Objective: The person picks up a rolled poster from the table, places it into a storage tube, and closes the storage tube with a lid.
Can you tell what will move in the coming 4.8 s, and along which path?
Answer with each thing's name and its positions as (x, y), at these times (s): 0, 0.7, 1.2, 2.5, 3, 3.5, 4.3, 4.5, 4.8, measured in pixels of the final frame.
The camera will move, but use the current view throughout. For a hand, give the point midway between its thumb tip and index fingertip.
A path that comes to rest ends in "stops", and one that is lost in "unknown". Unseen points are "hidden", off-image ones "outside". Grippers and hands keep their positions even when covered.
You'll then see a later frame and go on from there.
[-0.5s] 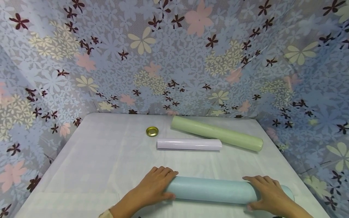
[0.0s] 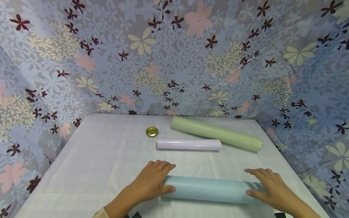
left hand: (180, 176) (167, 147) (167, 143) (173, 144) (175, 144) (177, 145) stops
right hand: (247, 180) (248, 154) (247, 139) (239, 138) (238, 138) stops

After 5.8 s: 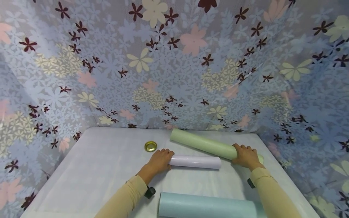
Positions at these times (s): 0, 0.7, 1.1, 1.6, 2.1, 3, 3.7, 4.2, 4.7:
rolled white poster: (189, 161) (188, 161) (187, 159) (184, 157) (179, 155) (166, 154) (152, 151) (142, 149) (135, 146)
light green storage tube: (216, 148) (220, 145) (224, 143) (226, 141) (231, 140) (238, 139) (240, 137) (243, 137) (244, 137)
left hand: (176, 161) (174, 159) (173, 157) (171, 155) (166, 154) (152, 153) (137, 151) (128, 149) (122, 146)
right hand: (236, 153) (242, 150) (245, 148) (248, 146) (254, 146) (261, 144) (265, 143) (267, 142) (270, 143)

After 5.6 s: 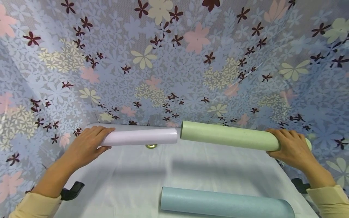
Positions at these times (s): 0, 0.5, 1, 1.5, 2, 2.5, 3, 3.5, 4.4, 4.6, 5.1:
rolled white poster: (130, 137) (129, 136) (130, 136) (134, 136) (137, 136) (141, 136) (144, 136) (150, 136) (159, 134) (160, 135) (157, 134)
light green storage tube: (244, 138) (243, 139) (242, 139) (241, 140) (240, 141) (239, 140) (236, 140) (234, 140) (228, 139) (227, 139) (224, 138)
left hand: (118, 139) (117, 138) (118, 137) (121, 137) (124, 137) (127, 137) (131, 136) (135, 136) (146, 135) (147, 135) (150, 134)
right hand: (271, 141) (270, 141) (269, 142) (268, 142) (266, 143) (265, 143) (262, 142) (260, 142) (254, 141) (253, 141) (250, 140)

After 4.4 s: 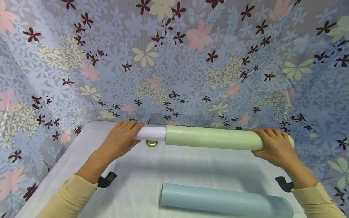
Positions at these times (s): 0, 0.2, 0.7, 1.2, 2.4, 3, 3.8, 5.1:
left hand: (147, 133) (148, 133) (151, 133) (157, 133) (165, 135) (163, 135) (149, 133) (146, 136)

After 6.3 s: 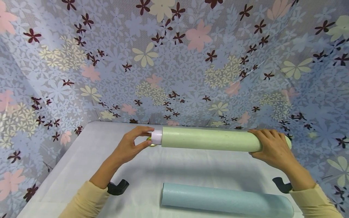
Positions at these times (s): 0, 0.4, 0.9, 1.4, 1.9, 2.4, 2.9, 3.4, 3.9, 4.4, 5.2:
light green storage tube: (226, 140) (226, 140) (227, 140) (227, 140) (227, 141) (228, 141) (230, 141) (229, 142) (230, 143) stops
left hand: (157, 137) (162, 137) (166, 138) (168, 138) (169, 138) (164, 134) (161, 134) (162, 135) (162, 139) stops
right hand: (253, 142) (253, 142) (254, 142) (254, 142) (254, 142) (256, 142) (257, 142) (257, 144) (258, 145) stops

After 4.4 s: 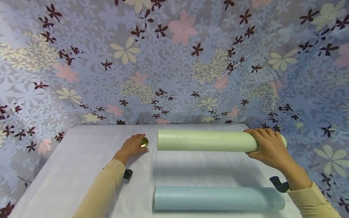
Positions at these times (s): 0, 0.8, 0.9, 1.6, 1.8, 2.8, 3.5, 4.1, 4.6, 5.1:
round gold lid: (142, 142) (143, 143) (143, 143) (139, 145) (137, 145) (132, 140) (132, 141) (135, 141) (139, 142) (144, 142)
left hand: (151, 141) (152, 142) (151, 142) (148, 143) (147, 142) (143, 137) (144, 136) (146, 137) (149, 138) (154, 138)

